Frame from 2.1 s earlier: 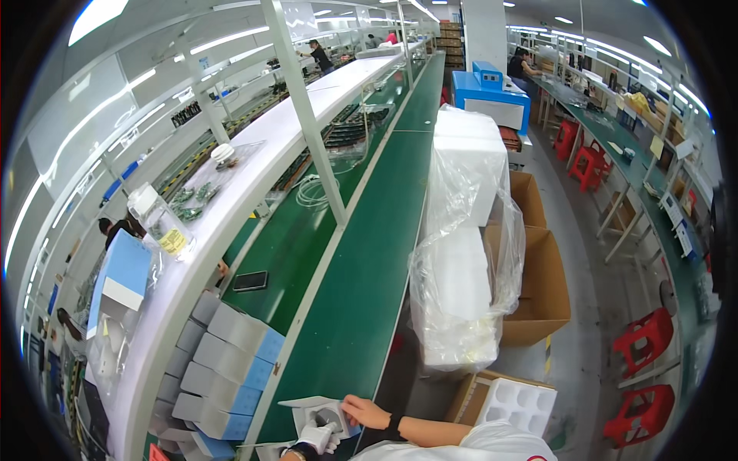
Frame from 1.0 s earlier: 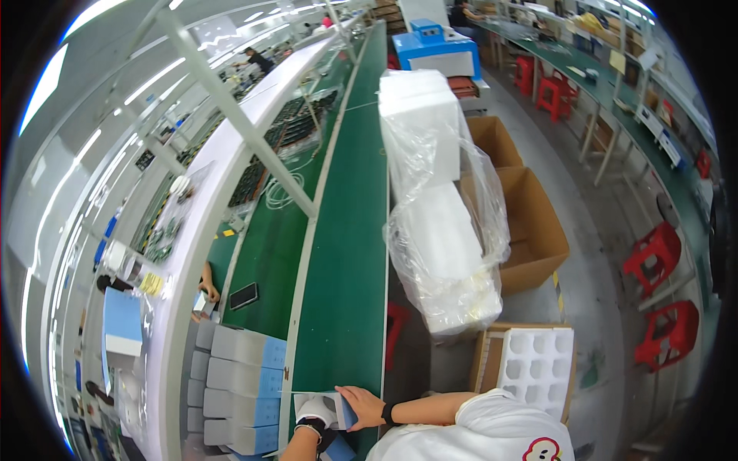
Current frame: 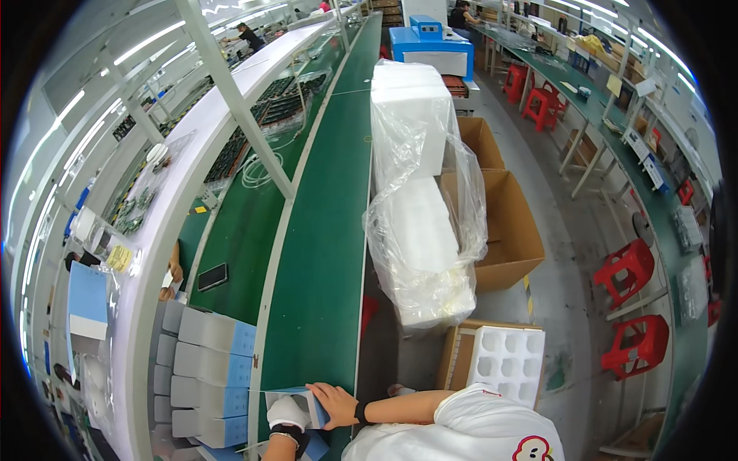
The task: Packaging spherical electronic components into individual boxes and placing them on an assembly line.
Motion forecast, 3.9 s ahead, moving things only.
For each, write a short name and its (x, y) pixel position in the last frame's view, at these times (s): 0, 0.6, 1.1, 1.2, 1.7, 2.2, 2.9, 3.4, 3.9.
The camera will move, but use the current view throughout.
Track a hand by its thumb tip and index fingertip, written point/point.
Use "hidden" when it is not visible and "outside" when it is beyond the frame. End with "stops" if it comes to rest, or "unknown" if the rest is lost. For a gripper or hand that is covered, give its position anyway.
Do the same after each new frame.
blue box with orb: (300, 408) (306, 404) (309, 389) (313, 388) (313, 378) (322, 388) (320, 390) stops
left hand: (308, 409)/(293, 402) (311, 402)/(301, 397) (294, 414)/(283, 404) (295, 408)/(287, 397) (310, 384)/(291, 375) (326, 399)/(305, 386) (344, 400)/(303, 380) (347, 404)/(300, 379) (327, 405)/(294, 390)
right hand: (326, 424)/(310, 384) (333, 421)/(311, 378) (347, 376)/(329, 353) (335, 372)/(322, 352) (316, 372)/(306, 354) (328, 378)/(317, 367) (343, 397)/(312, 382) (343, 400)/(315, 382) (342, 390)/(314, 378)

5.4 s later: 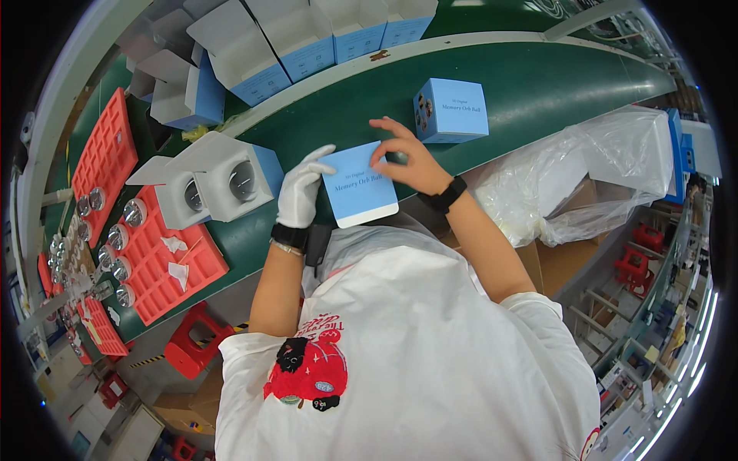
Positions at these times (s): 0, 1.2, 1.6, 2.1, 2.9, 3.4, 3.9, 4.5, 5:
blue box with orb: (357, 184) (365, 180) (356, 171) (380, 128) stops
blue box with orb: (239, 179) (239, 179) (239, 179) (239, 179) (286, 184) (289, 203) (295, 196) (300, 190) (327, 147)
left hand: (326, 175)/(327, 158) (367, 220)/(361, 156) (357, 204)/(342, 149) (218, 220)/(208, 208) (262, 179)/(262, 163) (267, 209)/(265, 182) (290, 230)/(270, 176) (296, 223)/(272, 173) (168, 218)/(142, 211)
right hand: (377, 172)/(376, 158) (384, 210)/(369, 176) (383, 196)/(365, 166) (274, 149)/(272, 130) (292, 168)/(282, 150) (298, 195)/(297, 176) (304, 228)/(285, 197) (306, 227)/(279, 203) (319, 178)/(313, 144)

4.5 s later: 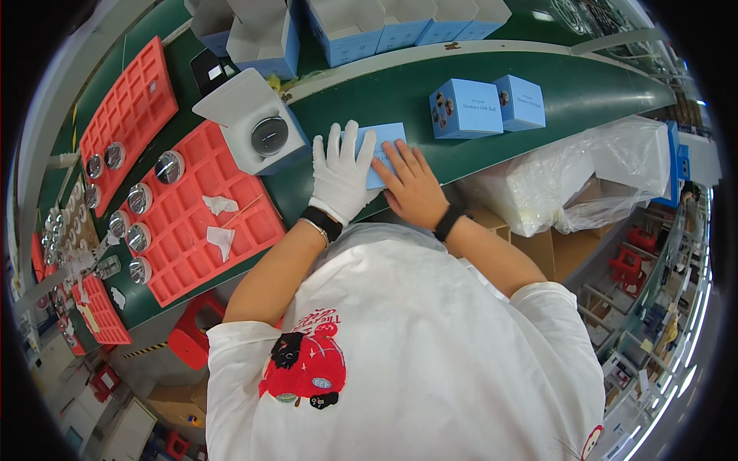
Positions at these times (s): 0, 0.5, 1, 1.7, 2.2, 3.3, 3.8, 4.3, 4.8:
blue box with orb: (376, 156) (402, 119) (426, 94) stops
blue box with orb: (264, 133) (264, 133) (275, 127) (313, 177) (317, 170) (361, 156) (428, 140) (479, 130) (479, 130)
open empty blue box: (264, 41) (264, 41) (264, 41) (264, 41) (264, 41) (264, 41) (276, 35) (285, 39) (255, 45)
open empty blue box: (348, 32) (348, 32) (348, 32) (348, 32) (348, 32) (348, 32) (348, 32) (348, 32) (328, 18)
open empty blue box: (404, 25) (404, 25) (404, 25) (404, 25) (404, 25) (404, 25) (404, 25) (404, 25) (396, 1)
open empty blue box: (449, 22) (449, 22) (449, 22) (449, 22) (449, 22) (449, 22) (449, 22) (445, 7) outside
left hand: (378, 186)/(368, 131) (232, 167)/(196, 156) (254, 128)/(249, 115) (301, 189)/(296, 161) (327, 197)/(313, 147) (262, 117)/(225, 107) (261, 48)/(249, 51) (266, 45)/(262, 52) (244, 61)/(241, 69)
right hand: (388, 191)/(370, 161) (409, 144)/(411, 110) (294, 111)/(291, 100) (335, 173)/(330, 154) (338, 199)/(323, 168) (373, 189)/(363, 156) (440, 173)/(445, 143) (431, 17)/(441, 12) (442, 16)/(443, 17)

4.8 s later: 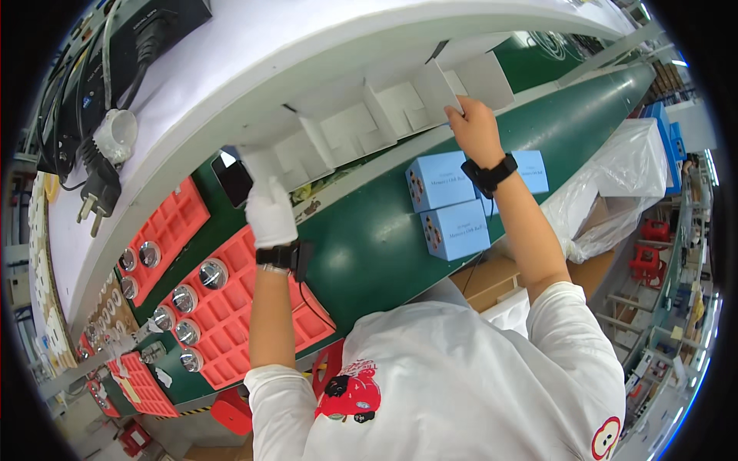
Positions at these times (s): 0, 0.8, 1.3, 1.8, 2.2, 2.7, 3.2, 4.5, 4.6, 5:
open empty blue box: (280, 159) (254, 310) (291, 244) (300, 250) stops
open empty blue box: (346, 129) (306, 275) (344, 212) (355, 218) stops
open empty blue box: (406, 104) (359, 246) (398, 184) (406, 184) stops
open empty blue box: (470, 83) (411, 206) (450, 161) stops
white foam tray: (499, 327) (499, 327) (499, 327) (499, 327) (493, 336) (474, 334) (574, 259) (550, 214) stops
left hand: (273, 176)/(269, 180) (254, 337)/(254, 336) (294, 274)/(293, 277) (292, 290)/(274, 276) (442, 279)/(451, 274) (474, 289)/(482, 284) (486, 285)/(493, 276) (434, 300)/(434, 295) (441, 296)/(442, 292) (492, 290)/(482, 302)
right hand: (449, 111)/(449, 110) (392, 247)/(390, 236) (428, 192)/(430, 184) (433, 283)/(431, 270) (463, 327)/(462, 329) (461, 316)/(459, 319) (556, 266)/(559, 269) (501, 313)/(523, 292) (501, 315)/(522, 294) (503, 302)/(518, 293)

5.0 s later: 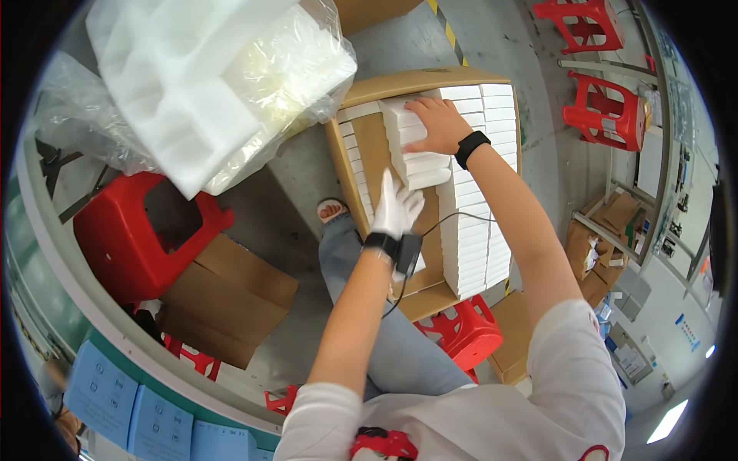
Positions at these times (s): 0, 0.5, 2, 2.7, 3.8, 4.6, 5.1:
white insert box with hole: hidden (414, 136) outside (212, 456) (213, 419) hidden hidden
left hand: (380, 171)/(401, 177) (375, 167)/(404, 148) outside outside outside unknown
right hand: (412, 156)/(403, 104) (409, 209)/(423, 160) outside (222, 456)/(209, 455) (232, 425)/(221, 409) outside outside

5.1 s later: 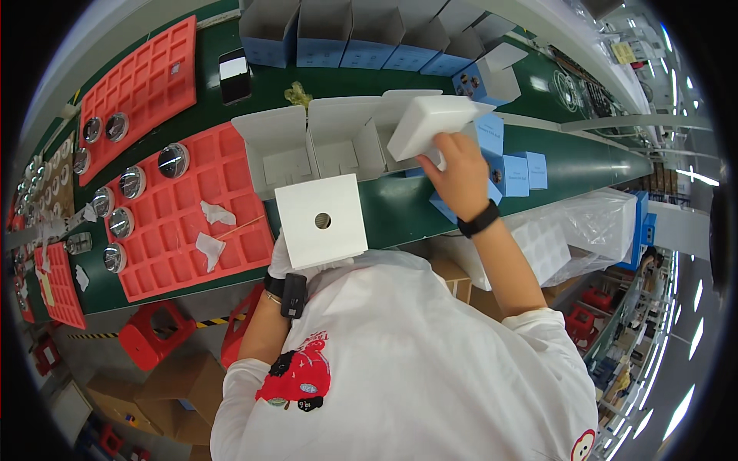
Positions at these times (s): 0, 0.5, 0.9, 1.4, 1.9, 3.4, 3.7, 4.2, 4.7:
white insert box with hole: (429, 124) (396, 147) (399, 163) hidden hidden hidden hidden hidden hidden
white insert box with hole: (322, 220) (296, 236) (298, 239) (301, 237) (354, 135) (337, 161) hidden hidden hidden
white insert box with hole: hidden hidden hidden hidden (283, 254) (277, 244) (276, 163) (297, 153) (287, 171)
white insert box with hole: hidden hidden hidden hidden hidden hidden (243, 245) (234, 252) (235, 226)
left hand: (284, 207)/(333, 199) (260, 219)/(311, 208) (264, 214)/(314, 207) (264, 226)/(303, 207) (239, 250)/(286, 228) (241, 241)/(276, 216) (221, 246)/(237, 222) (213, 251)/(230, 233) (226, 224)/(225, 215)
right hand: (423, 158)/(435, 143) (390, 169)/(395, 159) (389, 177)/(395, 173) (304, 280)/(306, 250) (353, 164)/(364, 149) (280, 281)/(284, 261) (269, 216)/(279, 196) (290, 177)/(305, 166) (285, 196)/(297, 185)

